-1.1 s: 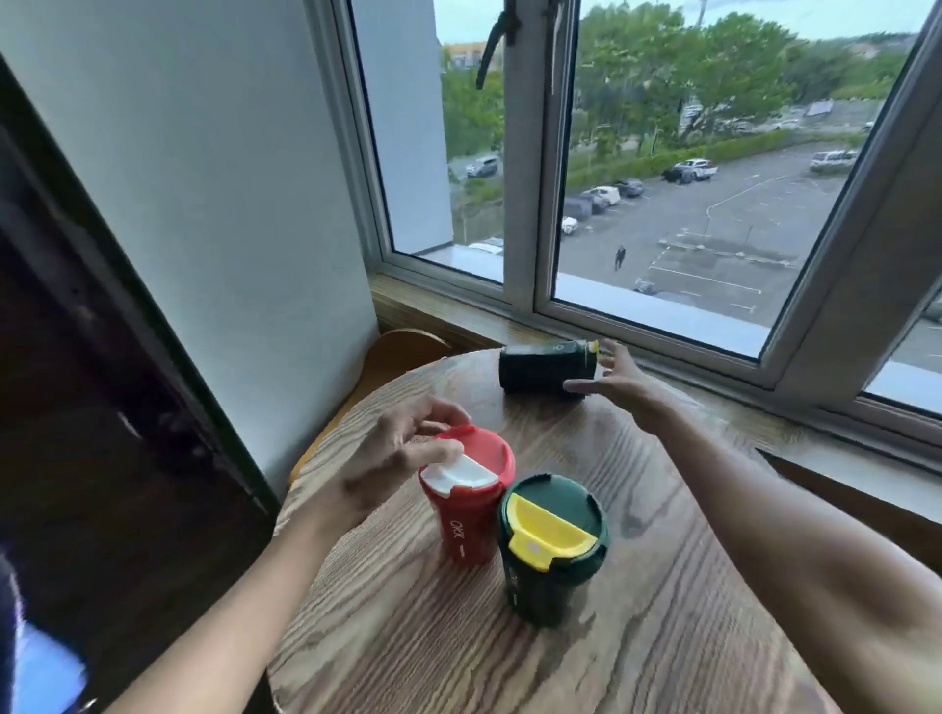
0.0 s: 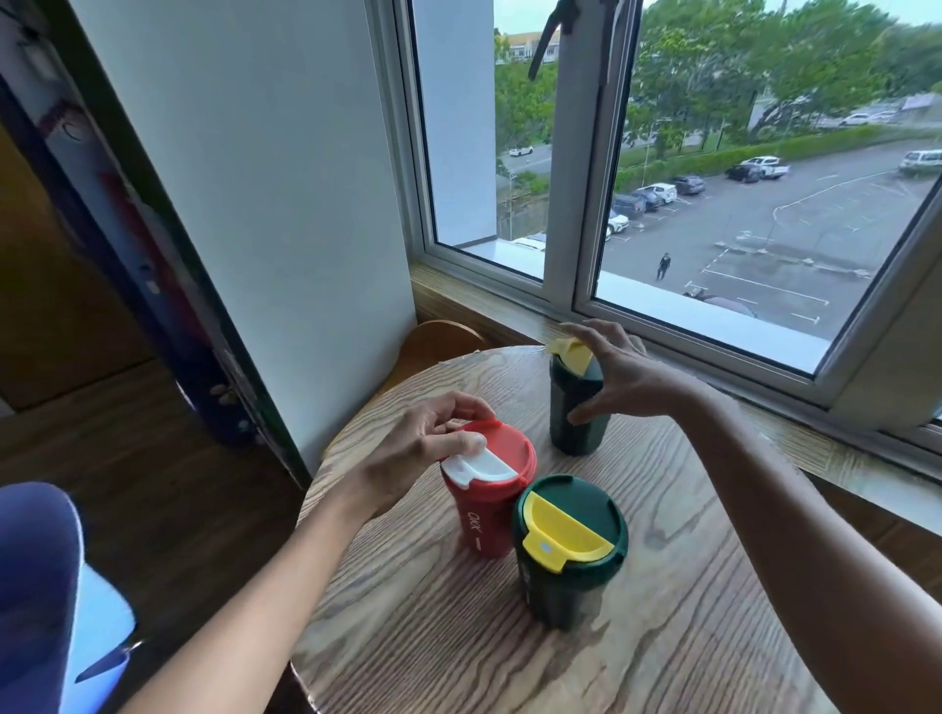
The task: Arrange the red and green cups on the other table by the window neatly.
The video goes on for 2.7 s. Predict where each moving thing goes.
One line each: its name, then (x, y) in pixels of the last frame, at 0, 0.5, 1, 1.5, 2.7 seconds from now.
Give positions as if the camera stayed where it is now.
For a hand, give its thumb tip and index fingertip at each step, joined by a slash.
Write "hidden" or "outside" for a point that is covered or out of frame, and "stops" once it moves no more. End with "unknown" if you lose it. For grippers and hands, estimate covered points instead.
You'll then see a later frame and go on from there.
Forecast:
dark green cup with yellow lid flap: (578, 397) (565, 401) (562, 405) (581, 438) (577, 443)
right hand: (573, 420)/(561, 329) (566, 419)/(571, 335) (554, 449)/(558, 385) (586, 492)/(577, 425) (614, 475)/(551, 413)

